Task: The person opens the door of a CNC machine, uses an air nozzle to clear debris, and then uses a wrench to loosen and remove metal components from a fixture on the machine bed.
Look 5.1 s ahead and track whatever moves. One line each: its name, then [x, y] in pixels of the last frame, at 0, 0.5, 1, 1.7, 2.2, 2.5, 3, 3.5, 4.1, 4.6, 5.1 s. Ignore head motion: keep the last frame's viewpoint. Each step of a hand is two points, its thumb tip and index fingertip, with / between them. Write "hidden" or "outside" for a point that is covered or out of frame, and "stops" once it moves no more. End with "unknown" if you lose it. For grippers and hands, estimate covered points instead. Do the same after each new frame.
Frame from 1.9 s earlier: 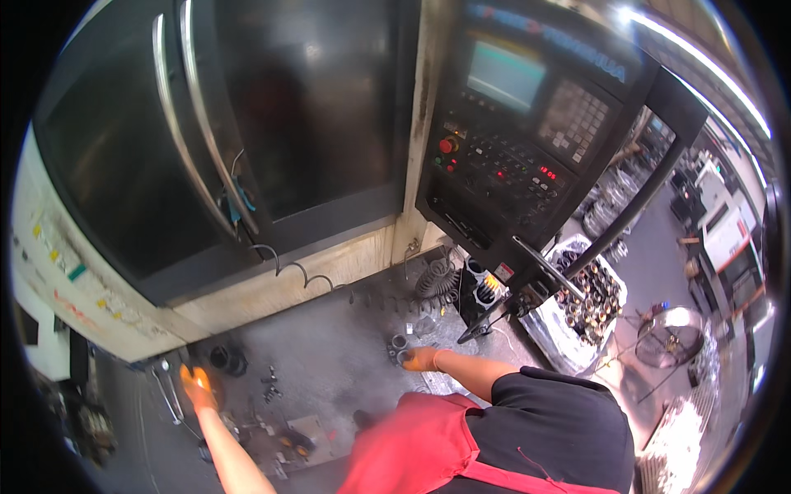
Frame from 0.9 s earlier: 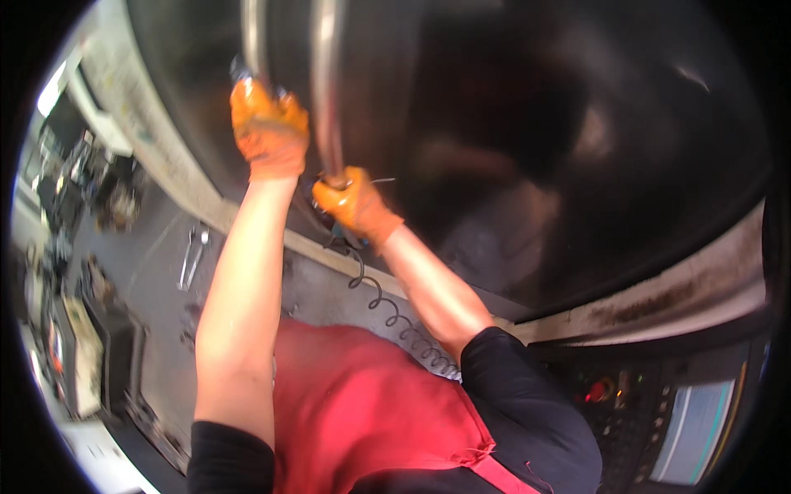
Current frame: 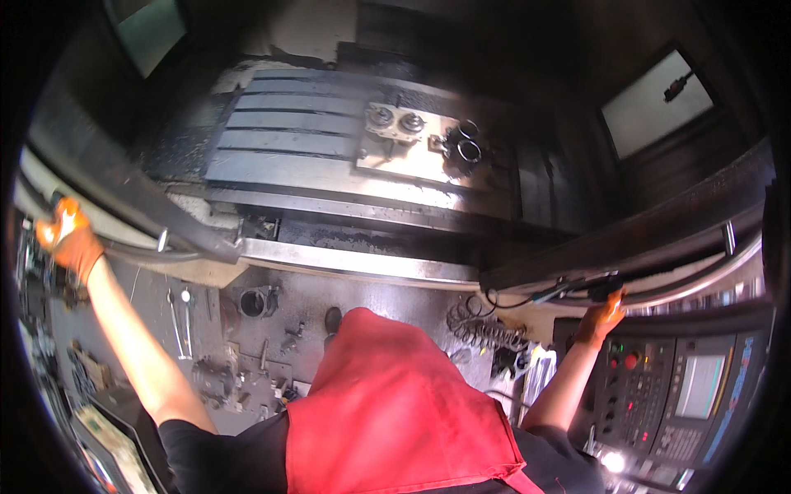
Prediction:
dark sliding machine door with steel handle: [105, 191] [101, 182] [94, 179] stops
dark sliding machine door with steel handle: [643, 247] [655, 251] [671, 269] stops
blue air gun with coiled hose: [556, 291] [556, 291] [556, 291] [493, 279] [427, 260] [405, 208] [411, 171] [392, 204] [410, 218] [612, 280] [575, 296]
left hand: [64, 194]/[62, 214] [59, 189]/[59, 209] [237, 348]/[232, 343] [307, 330]/[305, 312] [386, 303]/[383, 282] [252, 374]/[252, 369] [266, 412]/[271, 411] [261, 390]/[266, 389] [272, 394]/[276, 396] [283, 349]/[282, 350] [314, 410]/[314, 412]
right hand: [620, 289]/[613, 282] [638, 288]/[633, 283] [512, 296]/[511, 305] [491, 308]/[493, 295] [410, 268]/[405, 278] [390, 210]/[381, 222] [394, 175]/[390, 186] [381, 213]/[382, 222] [397, 226]/[401, 240] [595, 270]/[595, 271] [461, 324]/[463, 331]

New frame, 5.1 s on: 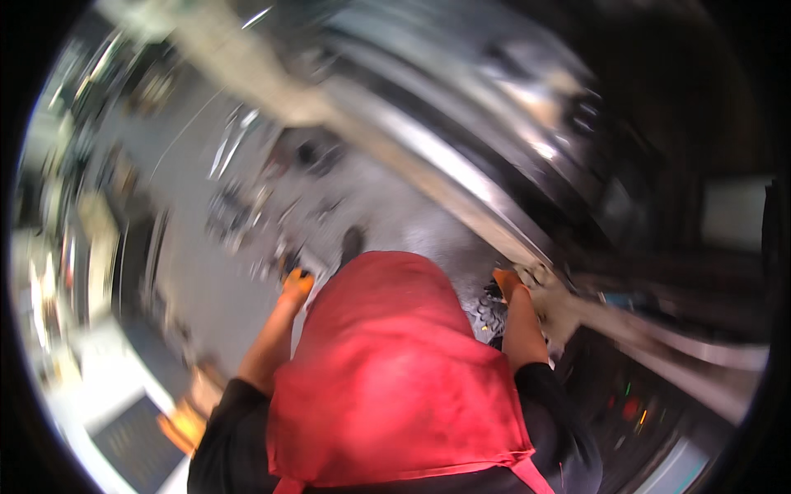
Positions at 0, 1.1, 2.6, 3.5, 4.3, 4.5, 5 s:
black slotted strap clamp: [331, 205] [331, 205] [333, 222] [391, 176] [521, 65] stops
black slotted strap clamp: [318, 215] [318, 215] [351, 272] [299, 264] [370, 178] [366, 164] [381, 129]
left hand: [310, 275]/[308, 278] [305, 291]/[309, 287] [345, 267]/[349, 264] [299, 253]/[301, 246] [381, 136]/[398, 142] [382, 123]/[391, 132] [405, 84]/[414, 92]
right hand: [496, 274]/[494, 283] [359, 230]/[370, 216] [329, 217]/[331, 211] [385, 184]/[399, 181] [510, 65]/[523, 72] [511, 69]/[531, 76] [509, 75]/[536, 79]

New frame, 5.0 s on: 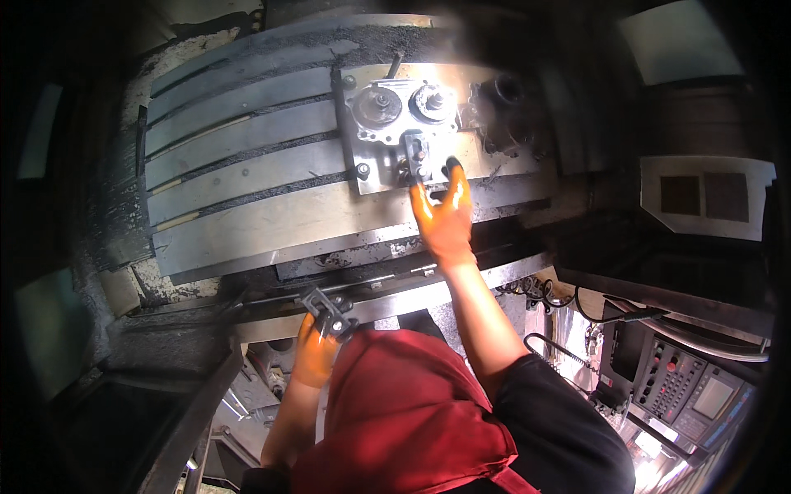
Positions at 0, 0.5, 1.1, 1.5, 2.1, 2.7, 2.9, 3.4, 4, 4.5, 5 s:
black slotted strap clamp: [323, 309] [424, 254] [480, 219] [534, 115] [407, 59] [388, 57] [397, 66] stops
left hand: [325, 317]/[336, 302] [431, 292]/[440, 251] [369, 145]/[352, 131] [328, 141]/[315, 122] [369, 117]/[342, 103] [368, 124]/[337, 111] [370, 120]/[344, 109] [368, 111]/[345, 101] [369, 112]/[340, 99] [336, 210]/[321, 186] [362, 397]/[361, 398]
right hand: [415, 188]/[451, 163] [431, 281]/[439, 243] [478, 242]/[482, 238] [543, 131]/[544, 113] [423, 54]/[389, 38] [400, 44]/[378, 36] [409, 65]/[388, 46] [387, 51]/[392, 57] [433, 72]/[445, 45] [406, 166]/[428, 156] [423, 283]/[426, 254]

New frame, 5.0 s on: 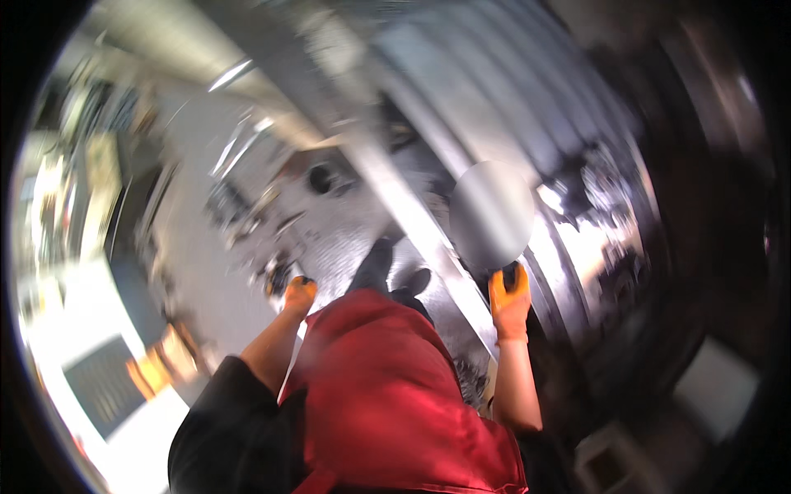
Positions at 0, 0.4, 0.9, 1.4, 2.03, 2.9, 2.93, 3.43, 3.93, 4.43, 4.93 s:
blue air gun with coiled hose: hidden hidden hidden hidden hidden [557, 452] [558, 458] outside [505, 451] [487, 443] [527, 457]
steel flange nut: hidden hidden hidden [318, 237] [267, 268] [314, 321] [325, 329] [360, 277] [409, 238] [362, 239] [352, 233]
left hand: [312, 284]/[307, 284] [307, 331]/[306, 326] [327, 299]/[330, 292] [324, 298]/[333, 294] [271, 295]/[276, 290] [317, 310]/[334, 306] [319, 314]/[337, 313] [351, 265]/[370, 266] [410, 207]/[421, 222] [371, 217]/[385, 223] [355, 210]/[371, 213]
right hand: [496, 273]/[514, 265] [387, 281]/[396, 266] [324, 276]/[321, 254] [320, 243]/[317, 237] [262, 281]/[267, 263] [551, 427]/[539, 424] [552, 427]/[542, 425] [472, 438]/[500, 438] [479, 458]/[491, 464] [472, 445]/[479, 447] [499, 446]/[516, 445]

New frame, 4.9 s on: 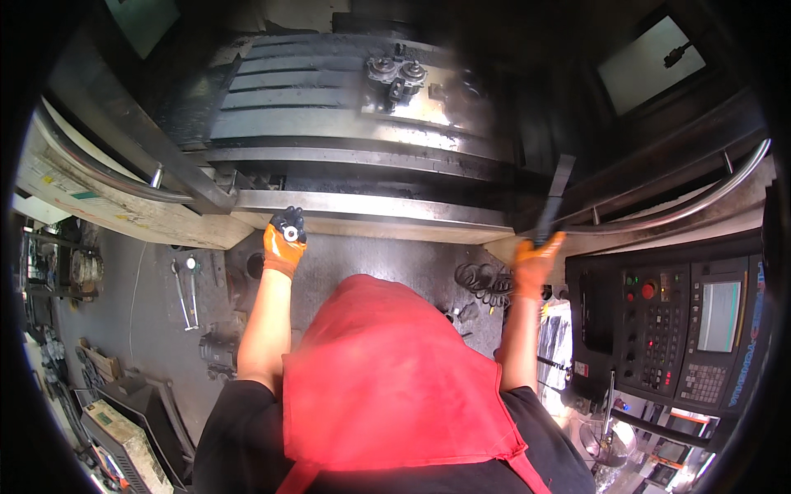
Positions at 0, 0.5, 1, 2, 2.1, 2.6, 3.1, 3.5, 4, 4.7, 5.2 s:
blue air gun with coiled hose: [548, 220] [423, 257] [418, 253] [444, 175] [430, 156] [410, 99] [352, 212] [522, 216] [600, 213] stops
steel flange nut: [290, 232] [316, 197] [315, 207] [323, 227] [323, 220] [280, 229] [304, 174] [336, 189] [361, 210] [490, 138] [442, 129]
steel flange nut: hidden hidden hidden hidden hidden hidden hidden hidden hidden [475, 144] [426, 130]
left hand: [279, 217]/[289, 209] [302, 173]/[318, 178] [297, 184]/[311, 181] [316, 203]/[323, 196] [317, 198]/[326, 193] [269, 212]/[280, 209] [294, 160]/[306, 154] [332, 168]/[345, 171] [364, 190]/[374, 191] [503, 153]/[495, 108] [440, 114]/[450, 125]
right hand: [521, 237]/[532, 226] [428, 279]/[435, 281] [425, 267]/[433, 269] [424, 199]/[423, 209] [420, 175]/[419, 187] [402, 119]/[408, 134] [369, 239]/[377, 250] [498, 221]/[505, 221] [575, 213]/[573, 229] [493, 173]/[519, 149] [443, 137]/[451, 109]

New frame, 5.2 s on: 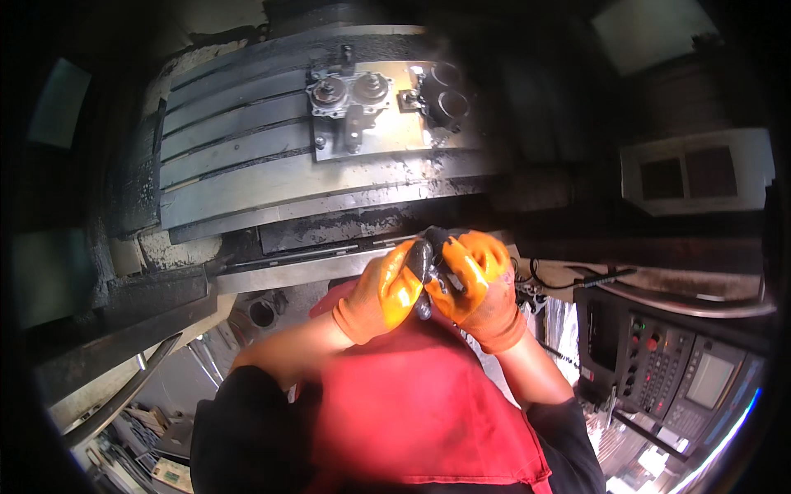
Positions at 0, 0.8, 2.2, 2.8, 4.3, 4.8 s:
black slotted strap clamp: [353, 126] [363, 133] [368, 135] stops
steel flange nut: [433, 274] [364, 48] [365, 54] [367, 56] hidden hidden
steel flange nut: [408, 245] [359, 166] [360, 181] [358, 187] [367, 123] [364, 130]
left hand: [427, 259]/[443, 251] [370, 163]/[367, 150] [371, 178]/[364, 162] [367, 188]/[365, 166] [381, 164]/[361, 141] [380, 168]/[363, 149]
right hand: [435, 277]/[443, 241] [363, 51]/[364, 44] [357, 57]/[380, 58] [361, 50]/[382, 55] [379, 129]/[366, 115] [374, 132]/[368, 125]

